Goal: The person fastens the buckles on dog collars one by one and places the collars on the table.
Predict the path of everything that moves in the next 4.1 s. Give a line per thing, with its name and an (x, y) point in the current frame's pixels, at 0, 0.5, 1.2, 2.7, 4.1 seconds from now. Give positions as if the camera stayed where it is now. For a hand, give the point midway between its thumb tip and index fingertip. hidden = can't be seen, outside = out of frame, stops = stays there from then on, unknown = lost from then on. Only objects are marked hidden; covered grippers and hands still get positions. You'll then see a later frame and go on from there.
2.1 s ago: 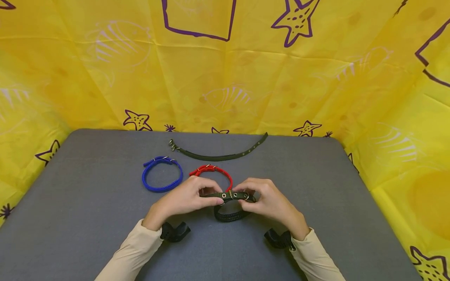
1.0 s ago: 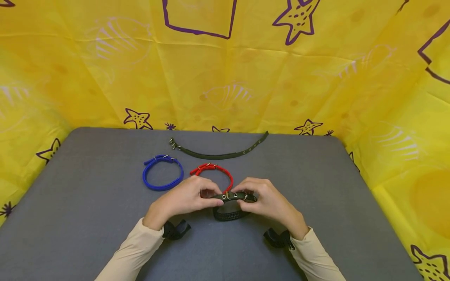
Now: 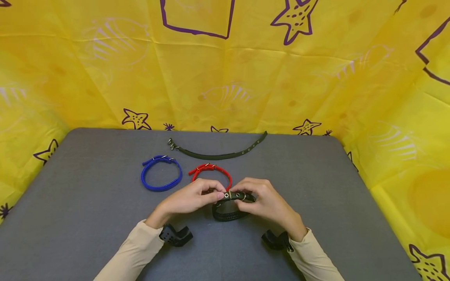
left hand: (222, 199) (219, 197) (222, 194) (230, 192) (231, 189)
right hand: (231, 198) (230, 194) (232, 192) (236, 187) (239, 191)

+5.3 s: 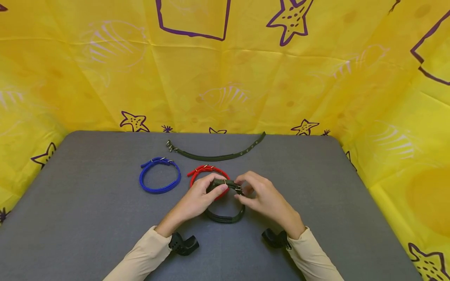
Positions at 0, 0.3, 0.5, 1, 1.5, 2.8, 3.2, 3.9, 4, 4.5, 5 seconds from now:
dark green dog collar: (226, 201) (232, 199) (232, 198) (246, 192) (252, 188) stops
left hand: (226, 187) (225, 188) (224, 186) (220, 185) (209, 176) (171, 144) (168, 142) (172, 146) (173, 145) (174, 139) (169, 134)
right hand: (232, 193) (235, 187) (237, 187) (251, 179) (257, 177) (259, 157) (256, 147) (258, 152) (258, 152) (263, 152) (273, 151)

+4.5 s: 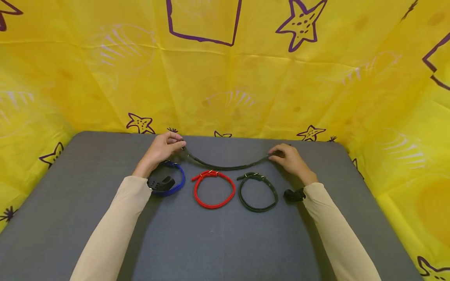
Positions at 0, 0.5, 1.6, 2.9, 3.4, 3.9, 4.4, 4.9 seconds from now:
dark green dog collar: (225, 168) (229, 165) (229, 212) (231, 227) (234, 226) (233, 225) (234, 208) (234, 209)
left hand: (180, 141) (175, 137) (180, 170) (206, 175) (212, 172) (215, 173) (225, 188) (230, 197)
right hand: (268, 156) (279, 156) (271, 182) (252, 189) (251, 190) (246, 195) (242, 199) (239, 202)

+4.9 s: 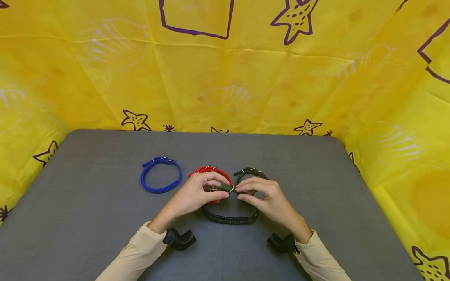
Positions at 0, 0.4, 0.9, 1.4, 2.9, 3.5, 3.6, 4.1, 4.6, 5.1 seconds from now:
dark green dog collar: (230, 205) (231, 206) (232, 205) (232, 206) (228, 204) (237, 196) (237, 196) (234, 197) (234, 200) (232, 200)
left hand: (227, 192) (227, 194) (223, 188) (230, 193) (225, 188) (214, 181) (217, 185) (218, 193) (220, 198) (217, 199)

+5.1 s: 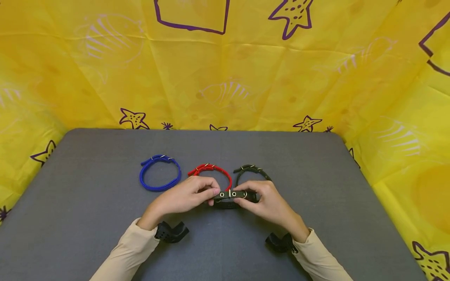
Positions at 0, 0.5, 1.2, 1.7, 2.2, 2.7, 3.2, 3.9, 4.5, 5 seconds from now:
left hand: (216, 197) (222, 198) (220, 197) (220, 196) (229, 198) (230, 196) (230, 191) (232, 193) (228, 185) (229, 186)
right hand: (230, 198) (231, 199) (232, 196) (234, 193) (231, 195) (233, 190) (240, 192) (236, 199) (234, 192) (241, 184)

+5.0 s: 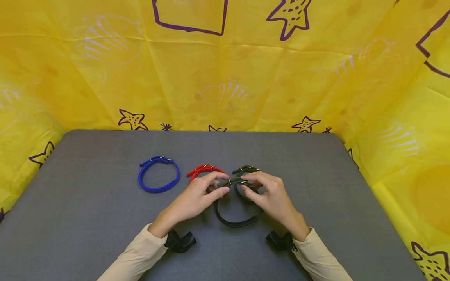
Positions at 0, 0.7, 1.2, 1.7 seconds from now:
dark green dog collar: (236, 201) (239, 191) (257, 193) (289, 178)
left hand: (227, 187) (221, 182) (222, 184) (218, 180)
right hand: (240, 185) (249, 179) (262, 176) (295, 166)

